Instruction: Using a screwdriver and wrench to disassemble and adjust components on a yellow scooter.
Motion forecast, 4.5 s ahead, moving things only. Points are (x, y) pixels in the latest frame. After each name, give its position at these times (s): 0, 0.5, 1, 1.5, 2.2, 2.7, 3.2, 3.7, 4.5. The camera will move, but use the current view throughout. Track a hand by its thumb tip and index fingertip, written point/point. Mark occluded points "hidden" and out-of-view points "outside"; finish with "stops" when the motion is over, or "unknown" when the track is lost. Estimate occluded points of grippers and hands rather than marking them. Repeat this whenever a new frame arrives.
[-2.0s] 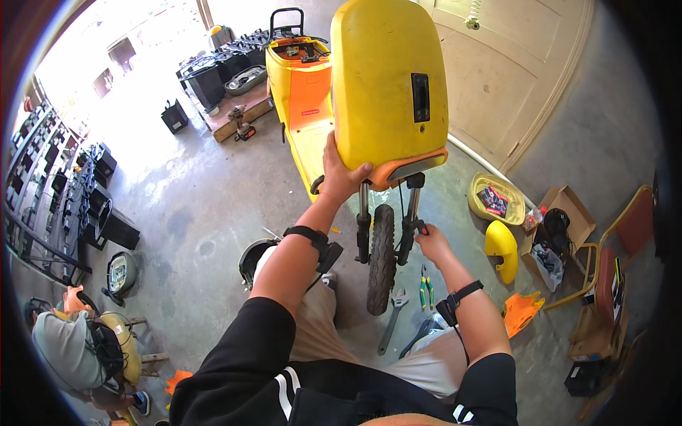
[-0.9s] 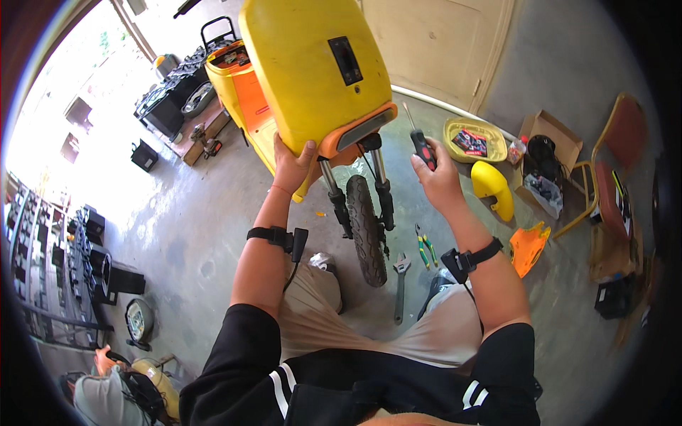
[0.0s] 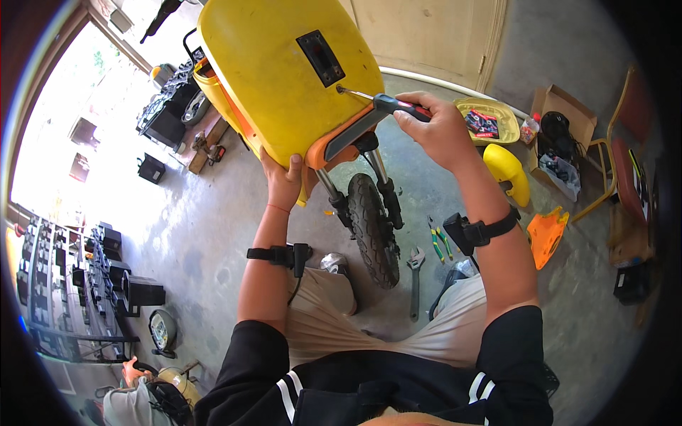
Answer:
black and red screwdriver: (387, 103) (378, 103) (380, 94) (376, 110) (369, 117) (370, 115) (367, 111) (372, 113) (367, 98)
left hand: (299, 154)/(266, 140) (299, 156)/(266, 141) (297, 156)/(266, 139) (299, 156)/(265, 141) (298, 155)/(265, 139) (299, 157)/(266, 143) (303, 162)/(265, 146) (301, 159)/(264, 143) (308, 168)/(264, 148)
right hand: (398, 115)/(398, 100) (394, 118)/(389, 98) (397, 102)/(389, 90) (382, 115)/(380, 125) (375, 134)/(382, 119) (371, 117)/(369, 135) (371, 117)/(381, 124) (374, 124)/(386, 114) (374, 108)/(380, 96)

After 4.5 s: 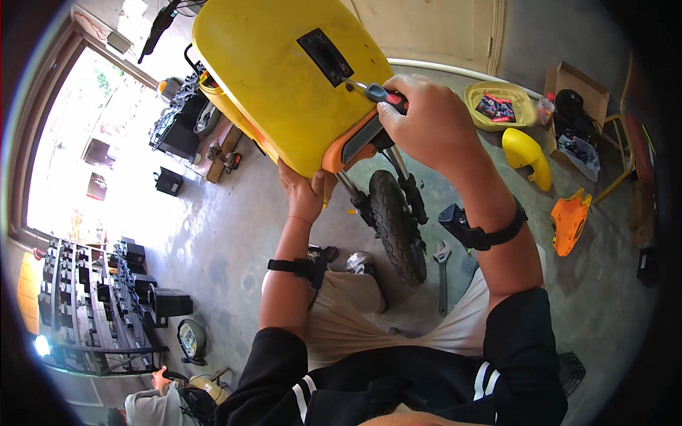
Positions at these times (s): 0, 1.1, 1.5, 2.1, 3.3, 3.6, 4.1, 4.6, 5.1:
black and red screwdriver: (379, 95) (369, 106) (376, 114) (383, 98) (381, 103) (377, 88) (374, 106) (353, 123) (440, 90)
right hand: (387, 104)/(392, 91) (372, 105)/(370, 114) (389, 102)/(378, 115) (387, 111)/(394, 94) (384, 87)/(368, 101) (374, 88)/(368, 91) (373, 123)/(383, 97) (359, 143)/(363, 112) (437, 97)/(445, 91)

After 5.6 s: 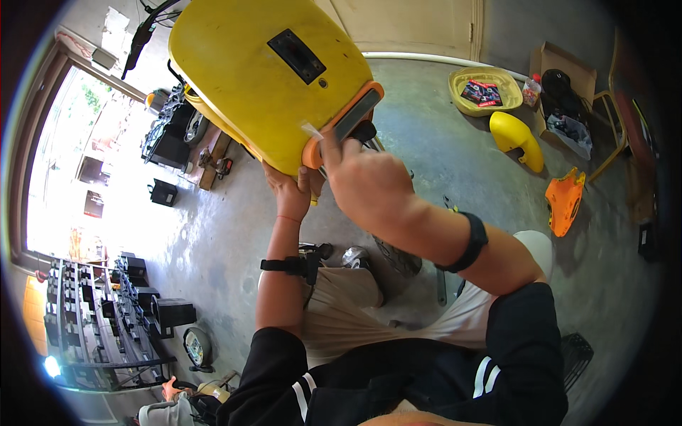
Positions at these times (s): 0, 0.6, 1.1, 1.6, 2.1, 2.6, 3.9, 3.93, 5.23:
black and red screwdriver: (326, 143) (430, 102) (396, 93) (384, 99) (367, 117) (334, 195) (373, 121) (371, 122) hidden
right hand: (341, 175)/(338, 134) (423, 106)/(432, 105) (399, 95)/(404, 93) (393, 110)/(400, 114) (371, 130)/(386, 130) (343, 206)/(355, 201) (378, 131)/(395, 129) (375, 136)/(391, 134) (434, 174)/(430, 171)

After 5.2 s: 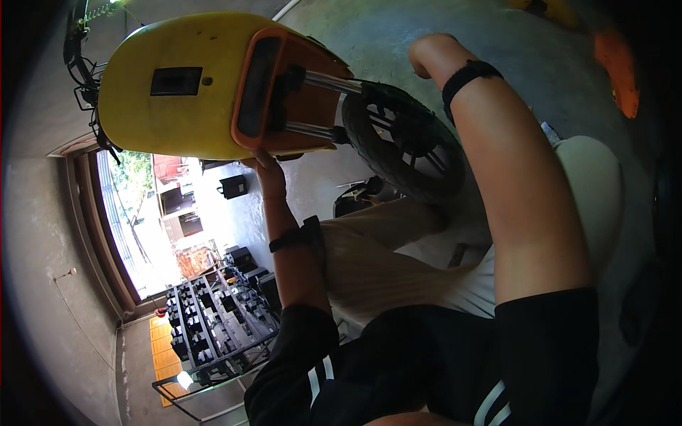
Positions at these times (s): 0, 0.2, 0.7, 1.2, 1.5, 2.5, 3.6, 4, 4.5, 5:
black and red screwdriver: hidden hidden hidden hidden hidden hidden (315, 53) (327, 30) (315, 28) (318, 24)
left hand: (254, 145)/(236, 147) (239, 154)/(205, 165) (298, 123)/(286, 92) (288, 100)/(284, 66) (287, 107)/(275, 76) (271, 150)/(259, 114) (269, 119)/(217, 151) (271, 119)/(217, 151) (279, 114)/(222, 145) (284, 111)/(222, 144)
right hand: (433, 68)/(430, 65) (431, 65)/(429, 60) (417, 65)/(416, 60) (417, 64)/(416, 58) (420, 69)/(420, 63) (421, 69)/(424, 63) (297, 65)/(297, 63) (303, 39)/(305, 30) (301, 42)/(308, 32) (304, 42)/(299, 22)

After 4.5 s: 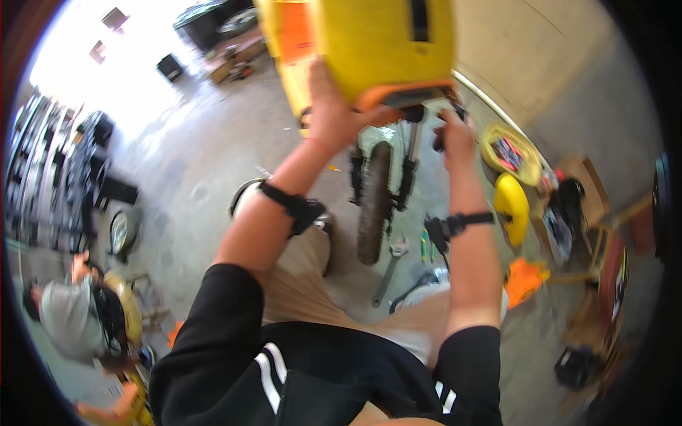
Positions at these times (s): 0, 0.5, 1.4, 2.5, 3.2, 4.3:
black and red screwdriver: (455, 115) (459, 116) (443, 123) (461, 102) (452, 101) (437, 88)
right hand: (443, 109)/(445, 106) (444, 111)/(450, 97) (430, 116)/(433, 116) (439, 82)/(441, 85) (430, 82)/(427, 87) (415, 68)/(415, 83)

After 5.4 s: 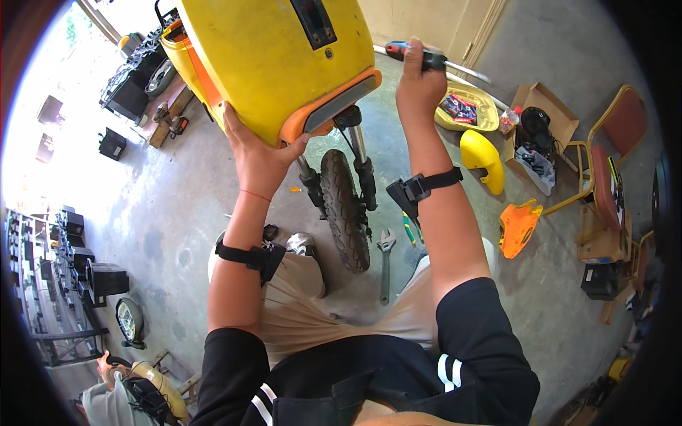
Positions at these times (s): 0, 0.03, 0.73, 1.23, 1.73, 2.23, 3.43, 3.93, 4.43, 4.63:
black and red screwdriver: (432, 60) (431, 60) (356, 72) (379, 71) (404, 57) (431, 55) (409, 55) (407, 93) (367, 192) (361, 175)
left hand: (304, 138)/(224, 106) (304, 138)/(224, 106) (309, 136)/(227, 103) (309, 135)/(229, 101) (308, 135)/(229, 102) (308, 136)/(227, 103) (307, 136)/(228, 104) (283, 131)/(228, 104) stops
right hand: (403, 41)/(395, 55) (413, 39)/(400, 50) (309, 75)/(328, 90) (337, 63)/(346, 75) (368, 49)/(373, 59) (394, 42)/(398, 46) (373, 52)/(384, 55) (418, 106)/(394, 58) (369, 203)/(378, 192) (360, 179)/(362, 189)

